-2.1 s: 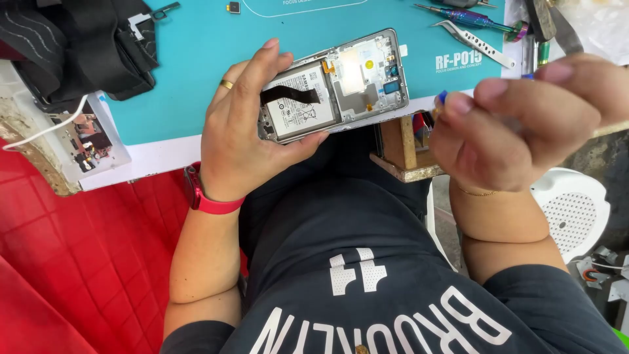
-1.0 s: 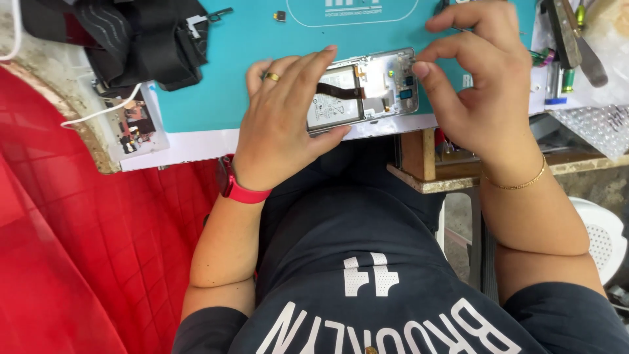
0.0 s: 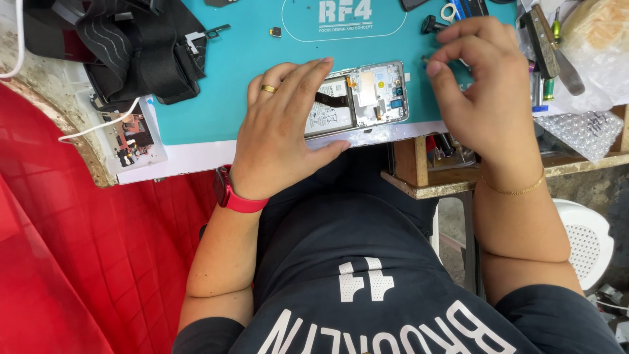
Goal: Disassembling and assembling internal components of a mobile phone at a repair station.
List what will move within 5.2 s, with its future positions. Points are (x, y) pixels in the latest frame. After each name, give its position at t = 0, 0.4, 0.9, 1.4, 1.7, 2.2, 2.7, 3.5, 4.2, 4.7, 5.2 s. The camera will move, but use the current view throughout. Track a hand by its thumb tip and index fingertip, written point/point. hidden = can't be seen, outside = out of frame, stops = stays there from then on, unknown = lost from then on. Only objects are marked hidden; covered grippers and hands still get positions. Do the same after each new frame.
small film with blue pull tab: (426, 60) (428, 81) stops
curved silver tweezers: (484, 74) (484, 74) (484, 74) (484, 74) (484, 74) (485, 67) (484, 72) (481, 101) (439, 88) (530, 10) (465, 59)
left hand: (345, 141)/(328, 64) (347, 136)/(328, 60) (339, 138)/(334, 59) (337, 139)/(331, 61) (337, 147)/(330, 71) (332, 139)/(331, 74) stops

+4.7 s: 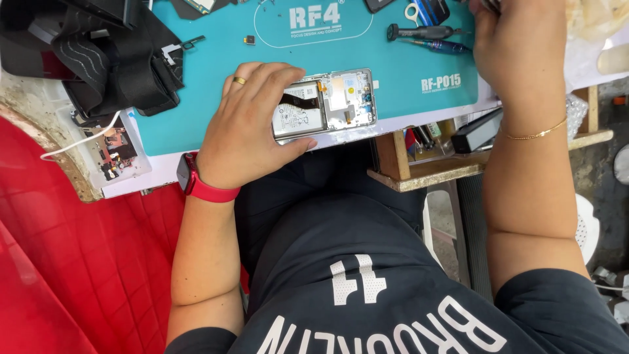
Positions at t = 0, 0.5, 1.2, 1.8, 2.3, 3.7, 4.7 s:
curved silver tweezers: (488, 6) (431, 55) (349, 82) (348, 84) (340, 87) (341, 82) (356, 69)
right hand: (490, 9)/(491, 10) (420, 58)/(419, 48) (349, 80)/(346, 80) (346, 82)/(345, 79) (338, 84)/(348, 81) (344, 77)/(344, 75) (360, 68)/(358, 65)

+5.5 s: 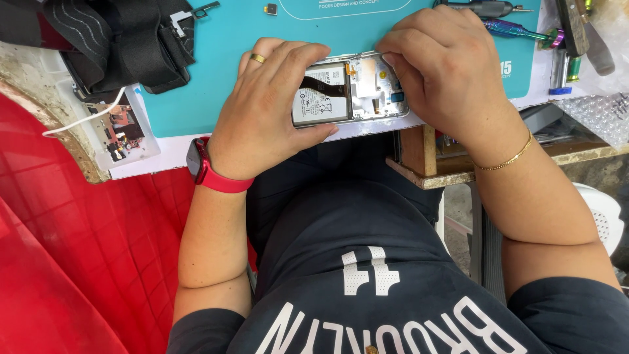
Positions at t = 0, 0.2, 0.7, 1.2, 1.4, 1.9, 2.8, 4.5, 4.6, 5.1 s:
opened phone frame with battery: (334, 89) (334, 89) (334, 90) (333, 88) (333, 89) (333, 89) (362, 91) (362, 91) (362, 91) (344, 92)
curved silver tweezers: (375, 53) (375, 51) (372, 52) (372, 50) (372, 49) (380, 43) (431, 38) hidden outside (501, 2)
left hand: (337, 131)/(325, 55) (337, 131)/(325, 54) (338, 130)/(324, 55) (337, 130)/(323, 54) (337, 131)/(322, 53) (338, 135)/(325, 53) (336, 46)/(326, 54) outside (465, 60)/outside (323, 133)/(322, 52)
right hand: (391, 42)/(386, 48) (393, 44)/(386, 45) (388, 42)/(383, 50) (395, 40)/(391, 50) (393, 40)/(387, 49) (401, 36)/(397, 44) (453, 26)/(435, 36) outside outside (492, 14)/outside

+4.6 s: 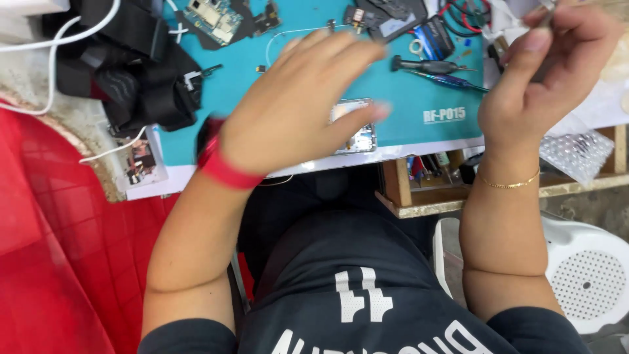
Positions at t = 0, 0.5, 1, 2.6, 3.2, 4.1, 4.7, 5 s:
opened phone frame with battery: (339, 128) (318, 132) (327, 130) (320, 129) stops
curved silver tweezers: (545, 18) (421, 69) (415, 79) (434, 109) stops
small circuit board with black flex cable: hidden hidden hidden outside (343, 46) (271, 150) (285, 143) (284, 144)
left hand: (388, 110)/(382, 59) (300, 165)/(294, 101) (300, 153)/(295, 111) (258, 146)/(257, 115) (251, 144)/(251, 115) (254, 158)/(251, 143) (205, 148)/(211, 133) (227, 143)/(229, 130)
right hand: (547, 33)/(549, 21) (422, 74)/(424, 62) (408, 81)/(411, 73) outside unknown

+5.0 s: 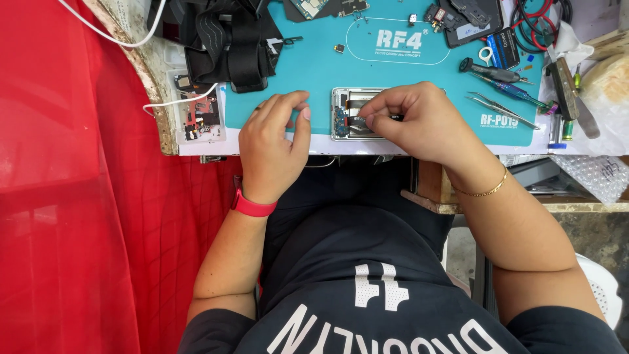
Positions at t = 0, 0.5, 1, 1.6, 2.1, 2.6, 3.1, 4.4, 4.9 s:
dark grey precision screwdriver: (493, 72) (493, 72) (493, 72) (493, 72) (493, 72) (493, 72) (493, 72) (532, 53) outside
left hand: (303, 109)/(309, 96) (334, 116)/(334, 88) (333, 116)/(335, 85) (329, 115)/(340, 85) (345, 145)/(343, 71) (343, 146)/(342, 74) (344, 142)/(350, 77) (352, 136)/(360, 82) (320, 80)/(320, 68)
right hand: (376, 123)/(362, 120) (368, 120)/(359, 116) (357, 149)/(354, 149) (362, 150)/(356, 145) (355, 136)/(352, 131) (364, 142)/(359, 139) (494, 93)/(516, 73) (532, 58)/(538, 47) outside

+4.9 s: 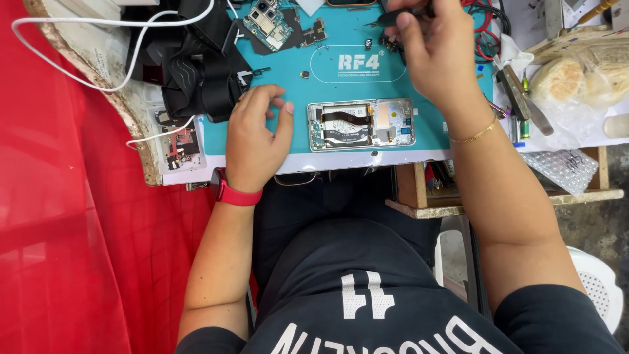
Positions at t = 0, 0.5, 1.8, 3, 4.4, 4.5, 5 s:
dark grey precision screwdriver: (401, 16) (389, 14) (349, 111) (339, 113) (324, 105) (325, 106) (338, 109)
left hand: (288, 107)/(287, 96) (281, 111)/(283, 103) (310, 131)/(303, 135) (303, 123)/(297, 131) (310, 129)/(299, 137) stops
right hand: (409, 12)/(402, 7) (399, 10)/(397, 3) (354, 113)/(363, 95) (342, 117)/(340, 84) (315, 118)/(322, 97) (324, 116)/(319, 100) (328, 118)/(333, 104)

